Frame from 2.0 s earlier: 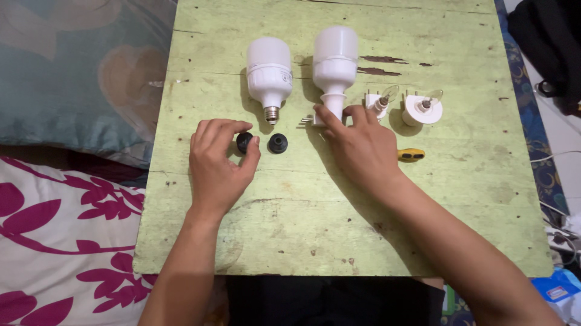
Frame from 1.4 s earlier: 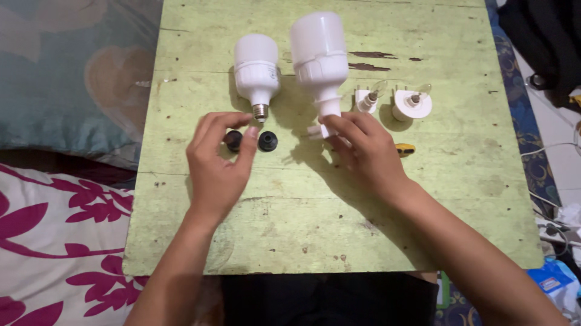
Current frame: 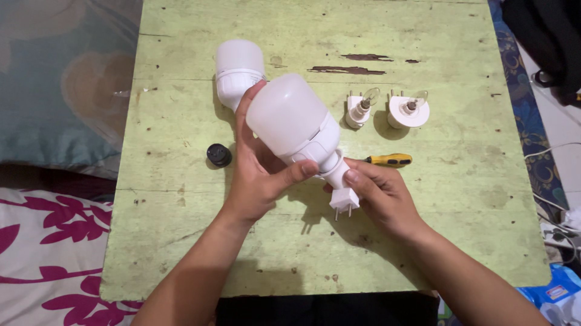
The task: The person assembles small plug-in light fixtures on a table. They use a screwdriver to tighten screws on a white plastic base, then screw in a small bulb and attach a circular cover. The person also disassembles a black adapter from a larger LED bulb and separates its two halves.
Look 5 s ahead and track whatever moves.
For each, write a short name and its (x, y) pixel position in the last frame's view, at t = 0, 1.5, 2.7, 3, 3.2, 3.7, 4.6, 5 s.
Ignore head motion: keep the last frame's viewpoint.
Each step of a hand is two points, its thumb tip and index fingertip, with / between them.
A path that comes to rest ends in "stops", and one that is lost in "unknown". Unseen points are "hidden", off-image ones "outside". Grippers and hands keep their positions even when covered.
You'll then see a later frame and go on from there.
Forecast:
large white LED bulb: (294, 123) (329, 156) (381, 139) (387, 137) (386, 138) (396, 129) (399, 124) (401, 128)
white plug-in socket adapter: (341, 187) (331, 222) (341, 199) (341, 197) (337, 195) (338, 186) (340, 179) (340, 178)
left hand: (314, 167)/(261, 82) (347, 214)/(304, 101) (358, 196)/(331, 132) (363, 195)/(341, 167) (344, 185)/(327, 170) (359, 210)/(333, 169) (334, 170)/(343, 158) (335, 168)/(348, 163)
right hand: (351, 174)/(328, 164) (332, 207)/(365, 117) (390, 161)/(431, 109) (400, 160)/(439, 113) (390, 156)/(436, 117) (408, 156)/(449, 111) (406, 161)/(465, 107) (399, 155)/(460, 115)

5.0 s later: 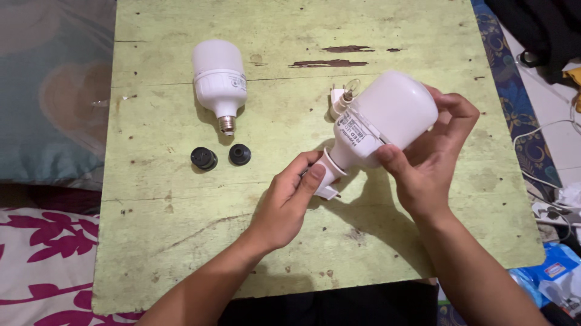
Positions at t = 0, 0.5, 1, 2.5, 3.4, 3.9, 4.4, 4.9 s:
white plug-in socket adapter: (327, 176) (325, 175) (324, 173) (317, 168) (319, 162) (317, 157) (314, 164) (320, 163)
left hand: (320, 166)/(335, 160) (313, 164)/(334, 161) (320, 165)/(327, 153) (308, 158)/(323, 151) (311, 149)/(326, 151) (301, 145)/(325, 145) (300, 139)/(326, 153) (306, 144)/(330, 150)
right hand: (382, 148)/(441, 103) (381, 153)/(440, 99) (379, 151)/(442, 87) (377, 151)/(432, 95) (370, 146)/(433, 93) (371, 156)/(434, 89) (365, 159)/(440, 95) (356, 164)/(444, 92)

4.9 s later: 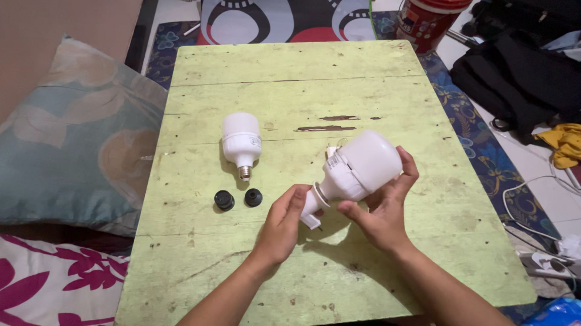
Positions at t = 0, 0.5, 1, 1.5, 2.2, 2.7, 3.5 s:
large white LED bulb: (360, 168) (377, 158) (381, 158) (381, 160) (365, 170) (355, 172) (350, 172)
white plug-in socket adapter: (312, 205) (308, 202) (309, 194) (314, 199) (307, 203) (298, 202) (292, 198)
left hand: (299, 188)/(321, 195) (298, 186)/(318, 199) (322, 214)/(315, 183) (318, 217)/(322, 183) (329, 215)/(327, 193) (312, 196)/(318, 191) (313, 201)/(310, 184)
right hand: (340, 204)/(401, 149) (357, 192)/(421, 143) (367, 191)/(418, 143) (369, 195)/(418, 141) (341, 214)/(416, 156) (362, 201)/(402, 163) (390, 184)/(390, 153)

